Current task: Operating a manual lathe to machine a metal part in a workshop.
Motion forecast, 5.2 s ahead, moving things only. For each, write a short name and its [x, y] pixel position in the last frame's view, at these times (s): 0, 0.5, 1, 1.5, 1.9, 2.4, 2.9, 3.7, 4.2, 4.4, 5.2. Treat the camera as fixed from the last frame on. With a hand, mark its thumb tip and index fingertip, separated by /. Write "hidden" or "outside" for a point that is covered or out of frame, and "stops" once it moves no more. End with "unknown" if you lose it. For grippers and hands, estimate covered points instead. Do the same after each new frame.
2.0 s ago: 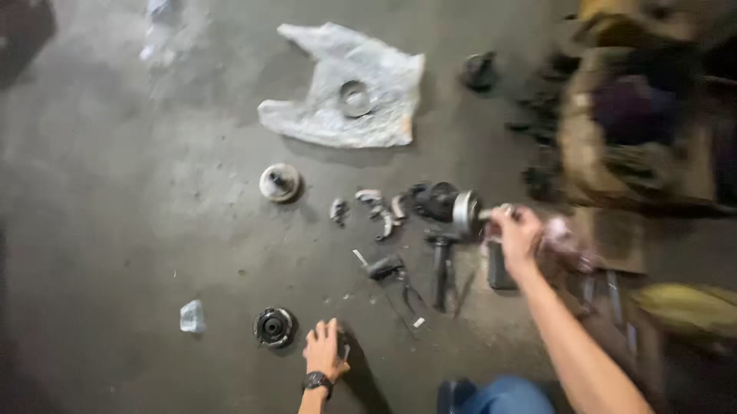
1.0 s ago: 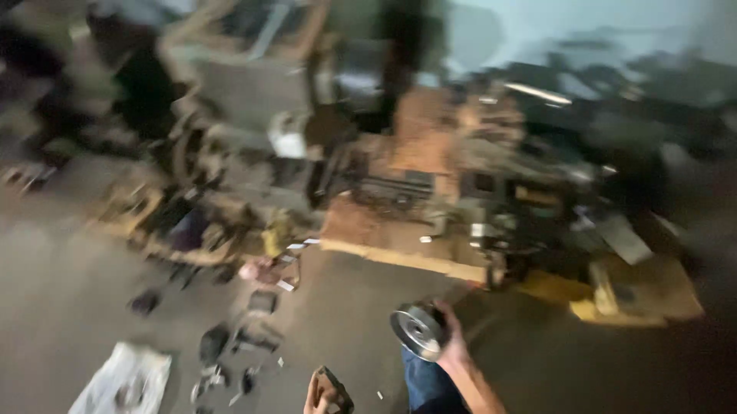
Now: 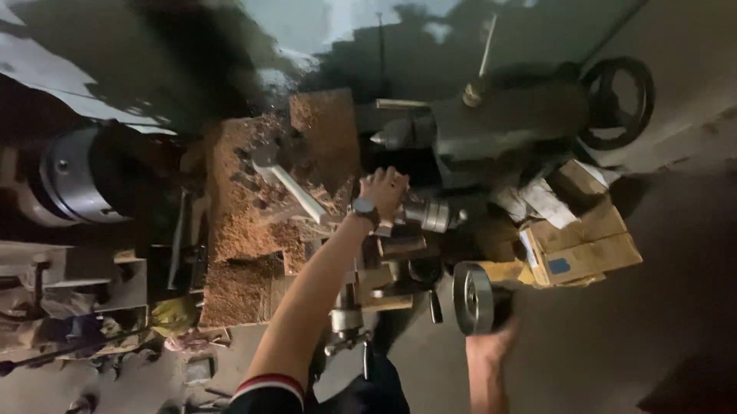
steel clutch drum with shaft: [477, 299] [384, 197] [363, 192] stops
T-handle chuck key: hidden hidden hidden hidden hidden [204, 258] [123, 303] [50, 153] [39, 145] [43, 156] [10, 151]
left hand: [396, 215]/[407, 177] [308, 310]/[331, 290] outside outside [223, 261]/[218, 247] [202, 267]/[199, 276] [123, 309]/[107, 301] [63, 150]/[53, 149] [26, 165]/[10, 144] [59, 159]/[50, 148] [41, 150]/[45, 129]
right hand: [511, 302]/[500, 292] [388, 193]/[405, 190] [387, 174]/[418, 167] [314, 172]/[323, 177] [314, 191]/[314, 191] [143, 307]/[142, 295] [180, 297]/[180, 292] [103, 221]/[122, 203] [12, 219]/[18, 218] [46, 174]/[63, 155] outside

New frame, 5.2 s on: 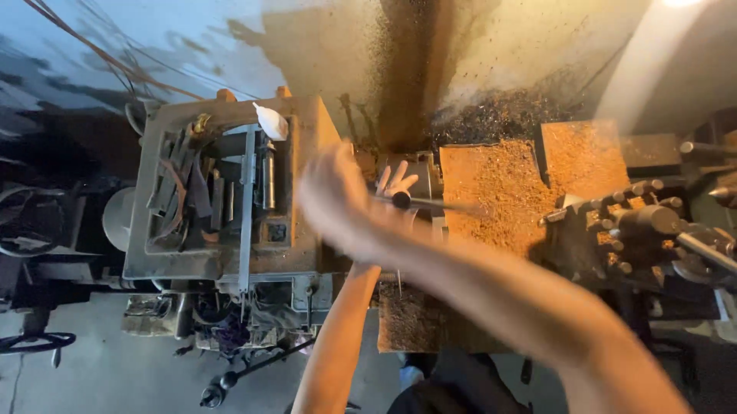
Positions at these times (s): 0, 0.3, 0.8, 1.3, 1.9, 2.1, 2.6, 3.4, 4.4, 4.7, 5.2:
T-handle chuck key: [402, 200] [402, 199] [409, 200] [403, 195] [416, 191] [399, 196] [410, 194] [414, 190] [402, 185] [430, 213] [430, 213]
left hand: [407, 195]/[404, 172] [416, 207]/[409, 183] [399, 198]/[396, 174] [419, 204]/[381, 187] [423, 203]/[414, 181] [415, 196]/[407, 175] [412, 205]/[411, 182] [430, 198]/[416, 180] [418, 192]/[407, 183] [434, 253]/[409, 229] outside
right hand: [311, 188]/[314, 164] [478, 154]/[439, 164] [500, 196]/[477, 170] [442, 203]/[440, 202] [498, 142]/[474, 155] [407, 102]/[402, 108] [371, 103]/[399, 131] [446, 241]/[452, 210] [474, 259]/[470, 249] [510, 319]/[496, 315] outside

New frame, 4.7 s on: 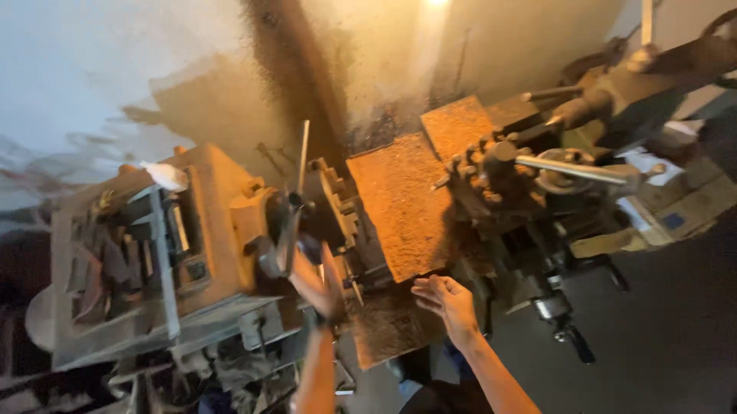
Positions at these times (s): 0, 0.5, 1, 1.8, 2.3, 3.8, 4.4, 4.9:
steel clutch drum with shaft: [564, 171] [564, 171] [574, 166] [449, 297] [416, 240] [366, 195] stops
T-handle chuck key: [295, 202] [295, 202] [295, 202] [295, 202] [300, 205] [315, 190] [320, 203] [288, 211]
left hand: [328, 239]/[297, 225] [592, 241]/[596, 223] [580, 166]/[570, 164] [428, 294]/[422, 292] [303, 275]/[300, 261] [392, 239]/[394, 224] [259, 254]/[251, 230] [255, 159]/[253, 148]
right hand: [430, 278]/[424, 281] outside/[700, 250] [713, 263]/[686, 271] [491, 292]/[456, 278] [448, 226]/[405, 227] [366, 184]/[358, 181] stops

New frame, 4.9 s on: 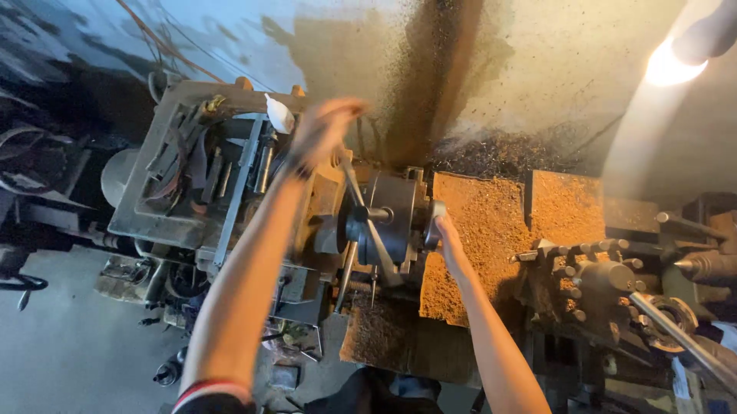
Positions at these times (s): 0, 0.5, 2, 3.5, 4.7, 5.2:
T-handle chuck key: [363, 214] [376, 195] [386, 205] [377, 230] [471, 351] [468, 343]
small lathe switch lever: [282, 294] [282, 294] [282, 294] [282, 294] [265, 295] [281, 298]
left hand: [367, 159]/[369, 145] [460, 145]/[479, 150] [341, 277]/[339, 259] [330, 214]/[355, 219] [287, 295]/[272, 291] [320, 308]/[310, 293]
right hand: [441, 221]/[434, 209] [439, 225]/[431, 214] [439, 217]/[430, 209] [379, 283]/[394, 258] [483, 366]/[480, 361] [481, 360]/[477, 355]

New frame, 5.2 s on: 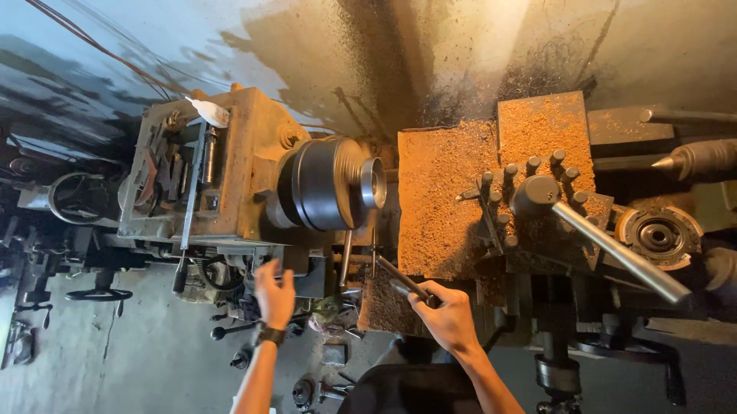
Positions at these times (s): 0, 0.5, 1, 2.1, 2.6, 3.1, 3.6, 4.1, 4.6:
T-handle chuck key: [409, 284] [402, 280] [383, 271] [321, 235] [290, 125] [289, 151] [305, 284] [364, 245] [370, 246]
left hand: [288, 273]/[278, 262] [364, 271]/[367, 262] [342, 266]/[347, 258] [294, 270]/[288, 244] [267, 145]/[266, 144] [287, 166]/[264, 143] [302, 293]/[299, 281] [371, 253]/[367, 253] [298, 288]/[291, 284]
right hand: [411, 297]/[410, 293] [409, 297]/[407, 293] [386, 280]/[385, 270] [316, 250]/[297, 228] [279, 128]/[310, 106] [277, 159]/[298, 142] [356, 270]/[354, 267] [360, 293]/[360, 291] [334, 288]/[336, 286]

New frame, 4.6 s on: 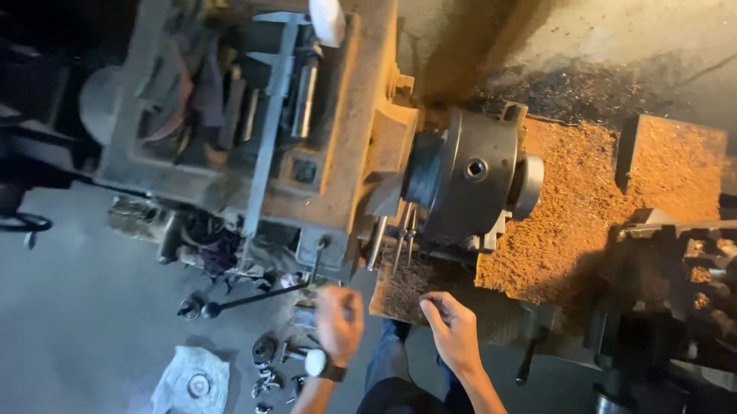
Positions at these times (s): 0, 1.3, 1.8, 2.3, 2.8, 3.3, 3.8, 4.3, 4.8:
lathe carriage with tool post: [705, 270] [543, 193] [572, 191] [521, 176] [524, 173] [503, 180] [499, 179] [491, 179] [505, 179]
black carriage handwheel: hidden [623, 365] [634, 374] [595, 361] [586, 356] [569, 350] [559, 347] [548, 349] [572, 350]
cross-slide crank with steel dial: hidden outside outside outside outside [534, 407] [544, 412] [526, 410] [542, 408]
left hand: [359, 289]/[350, 282] outside/[584, 393] outside/[598, 413] outside/[576, 405] outside outside outside outside [522, 410]/[492, 372]
right hand: [424, 304]/[422, 300] [595, 380]/[591, 384] [597, 375]/[592, 370] [593, 373]/[589, 373] [611, 376]/[605, 379] [592, 386]/[587, 380] [551, 370]/[550, 373] [586, 377]/[585, 381] [604, 384]/[603, 390]

